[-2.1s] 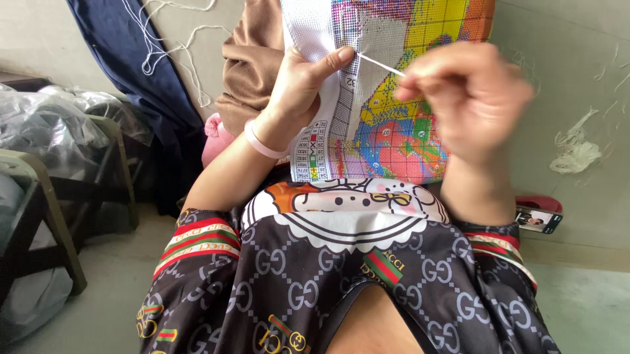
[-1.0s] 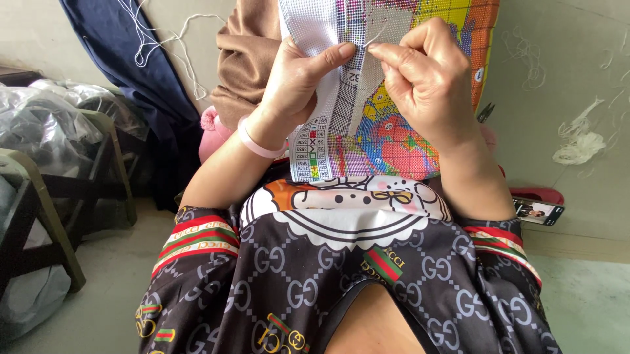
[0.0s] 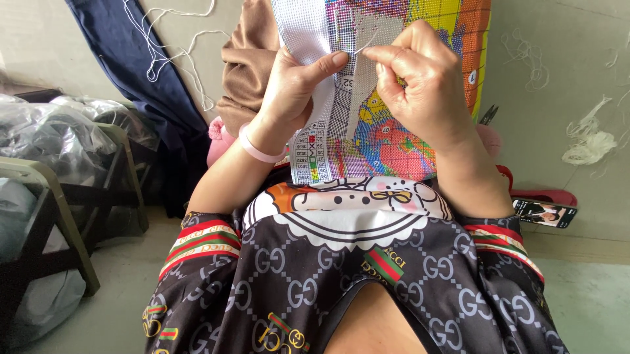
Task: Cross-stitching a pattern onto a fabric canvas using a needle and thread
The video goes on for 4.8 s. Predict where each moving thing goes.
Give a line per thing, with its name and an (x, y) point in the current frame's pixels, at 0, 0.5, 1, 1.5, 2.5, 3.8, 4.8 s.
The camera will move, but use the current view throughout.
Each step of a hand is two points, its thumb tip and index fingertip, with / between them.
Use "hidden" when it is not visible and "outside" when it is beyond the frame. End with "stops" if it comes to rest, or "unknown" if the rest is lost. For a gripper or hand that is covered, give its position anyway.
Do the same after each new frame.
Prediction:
printed cross-stitch canvas: (377, 90) (376, 90) (376, 90) (378, 90) (377, 91) (365, 86) (366, 88)
needle with white thread: (359, 51) (358, 52) (360, 52) (363, 53) (363, 55) (343, 54) (350, 59)
left hand: (346, 58)/(338, 32) (347, 58)/(343, 32) (347, 58)/(343, 34) (351, 56)/(344, 25) (353, 58)/(346, 28) (331, 56)/(328, 28) (340, 62)/(341, 34)
right hand: (386, 56)/(365, 50) (384, 57)/(364, 53) (383, 58)/(366, 50) (379, 48)/(369, 52) (382, 57)/(373, 57) (358, 54)/(351, 54) (365, 57)/(358, 55)

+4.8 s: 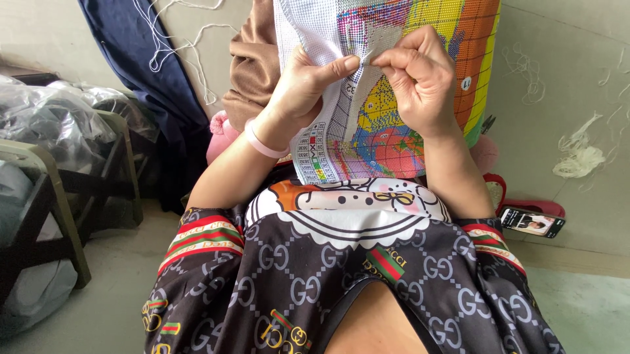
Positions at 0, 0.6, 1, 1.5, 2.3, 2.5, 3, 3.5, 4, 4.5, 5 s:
needle with white thread: (367, 61) (367, 62) (349, 69) (384, 75) (364, 69) (361, 61) (363, 64) (367, 64) (367, 66) (366, 68) (354, 73)
left hand: (358, 63)/(361, 35) (358, 63)/(357, 41) (349, 64)/(347, 52) (340, 63)/(337, 40) (346, 66)/(341, 44) (348, 65)/(346, 45) (349, 68)/(343, 46) (354, 67)/(346, 37) (356, 69)/(356, 46) (356, 70)/(358, 50) (354, 72)/(352, 51)
right hand: (383, 60)/(376, 57) (383, 62)/(376, 61) (349, 63)/(348, 58) (424, 90)/(415, 83) (382, 71)/(371, 71) (382, 65)/(366, 61) (392, 69)/(368, 64) (380, 58)/(374, 58) (385, 64)/(375, 66) (384, 67)/(374, 66) (357, 64)/(359, 70)

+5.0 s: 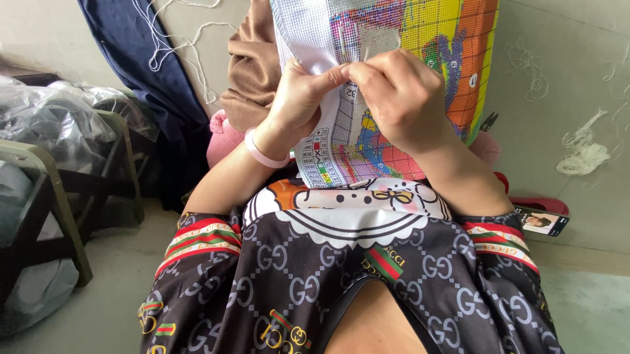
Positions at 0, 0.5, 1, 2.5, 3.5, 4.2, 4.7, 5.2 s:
needle with white thread: (350, 71) (388, 106) (371, 102) (364, 75) (363, 78) (370, 70) (370, 131) (361, 70)
right hand: (353, 62)/(355, 68) (426, 141)/(412, 141) (387, 88)/(381, 100) (378, 68)/(371, 69) (369, 70)/(378, 71) (393, 76)/(390, 75) (389, 115)/(383, 129) (382, 68)/(367, 66)

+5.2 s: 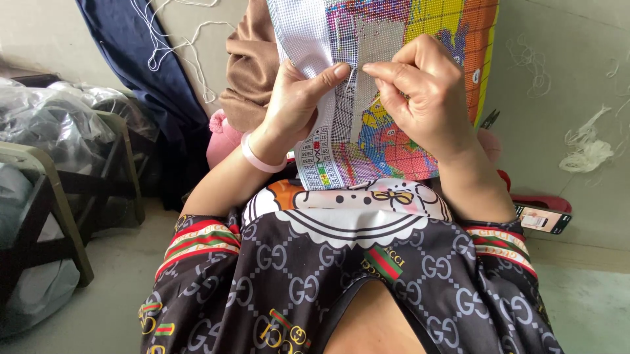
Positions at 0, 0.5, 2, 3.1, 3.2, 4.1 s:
needle with white thread: (361, 70) (361, 72) (352, 76) (372, 84) (365, 77) (363, 76)
right hand: (382, 68)/(367, 66) (378, 67)/(370, 67) (353, 82)/(361, 66) (382, 78)/(378, 74) (384, 76)/(371, 68) (377, 72)/(376, 73)

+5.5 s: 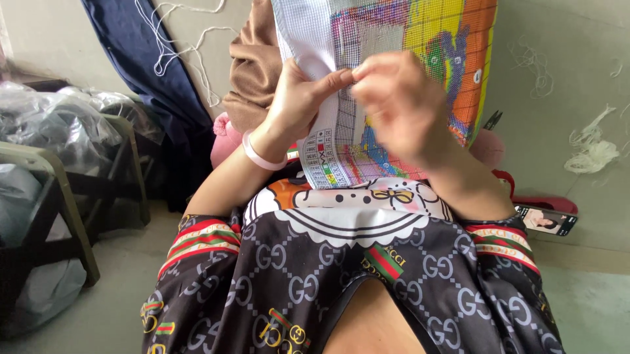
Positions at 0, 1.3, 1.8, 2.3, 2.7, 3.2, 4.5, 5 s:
needle with white thread: (354, 76) (412, 50) (364, 59) (354, 57) (357, 58) (359, 60) (361, 59) (363, 66)
left hand: (355, 74)/(351, 66) (327, 40)/(327, 20) (335, 56)/(325, 34) (336, 59)/(331, 44) (340, 64)/(335, 54) (341, 65)/(332, 53) (347, 63)/(333, 49) (351, 66)/(346, 42)
right hand: (365, 93)/(358, 90) (447, 38)/(454, 28) (384, 61)/(373, 59) (377, 65)/(358, 57) (380, 69)/(360, 61) (383, 71)/(362, 62) (369, 61)/(370, 61) (381, 63)/(372, 64)

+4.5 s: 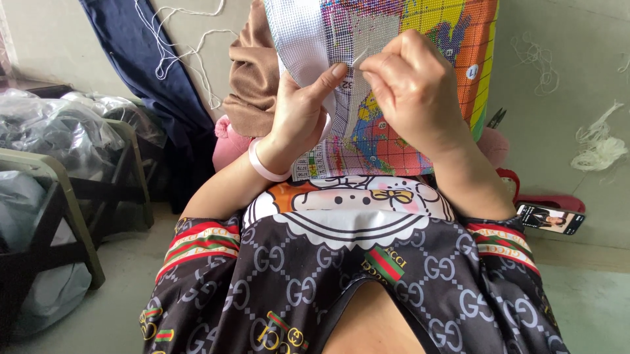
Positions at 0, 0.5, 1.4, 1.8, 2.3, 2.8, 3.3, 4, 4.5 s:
needle with white thread: (357, 63) (360, 69) (357, 78) (370, 128) (368, 90) (360, 74) (362, 76) stops
left hand: (342, 66)/(329, 53) (347, 70)/(342, 45) (346, 69)/(339, 48) (344, 68)/(334, 42) (344, 69)/(333, 57) (346, 72)/(332, 49) (349, 73)/(342, 48) (352, 76)/(349, 49) (352, 75)/(350, 48)
right hand: (366, 64)/(366, 64) (377, 66)/(369, 68) (357, 94)/(357, 91) (395, 186)/(377, 171) (374, 81)/(375, 82) (385, 74)/(364, 70) (377, 71)/(370, 71) stops

